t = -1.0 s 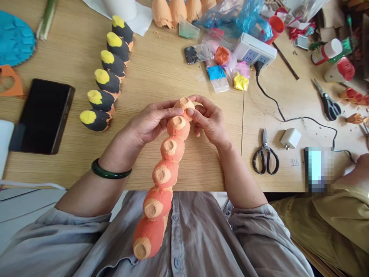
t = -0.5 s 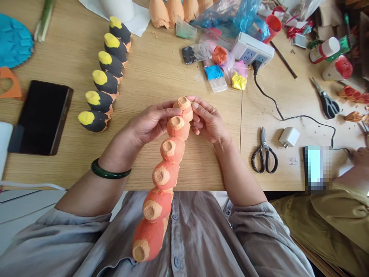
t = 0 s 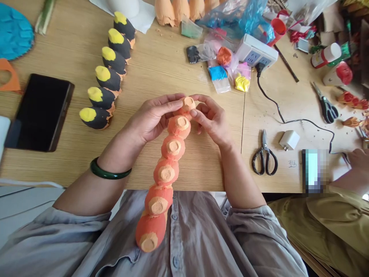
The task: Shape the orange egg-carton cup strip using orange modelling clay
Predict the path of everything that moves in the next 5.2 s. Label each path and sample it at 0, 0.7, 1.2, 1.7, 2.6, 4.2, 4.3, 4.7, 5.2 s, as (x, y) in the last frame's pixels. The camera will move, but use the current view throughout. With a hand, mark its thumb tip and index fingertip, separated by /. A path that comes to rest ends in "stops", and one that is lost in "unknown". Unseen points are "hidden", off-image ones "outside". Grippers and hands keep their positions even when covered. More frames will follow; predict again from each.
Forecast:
orange egg-carton cup strip: (169, 161) (174, 165) (173, 164) (173, 165) (168, 165) (166, 153) (170, 153) (173, 154) (169, 157)
left hand: (185, 102)/(184, 97) (189, 107)/(190, 101) (188, 101)/(186, 98) (190, 109)/(188, 102) (188, 106)/(187, 98) unknown
right hand: (183, 105)/(186, 100) (176, 115)/(183, 106) (180, 107)/(185, 101) unknown

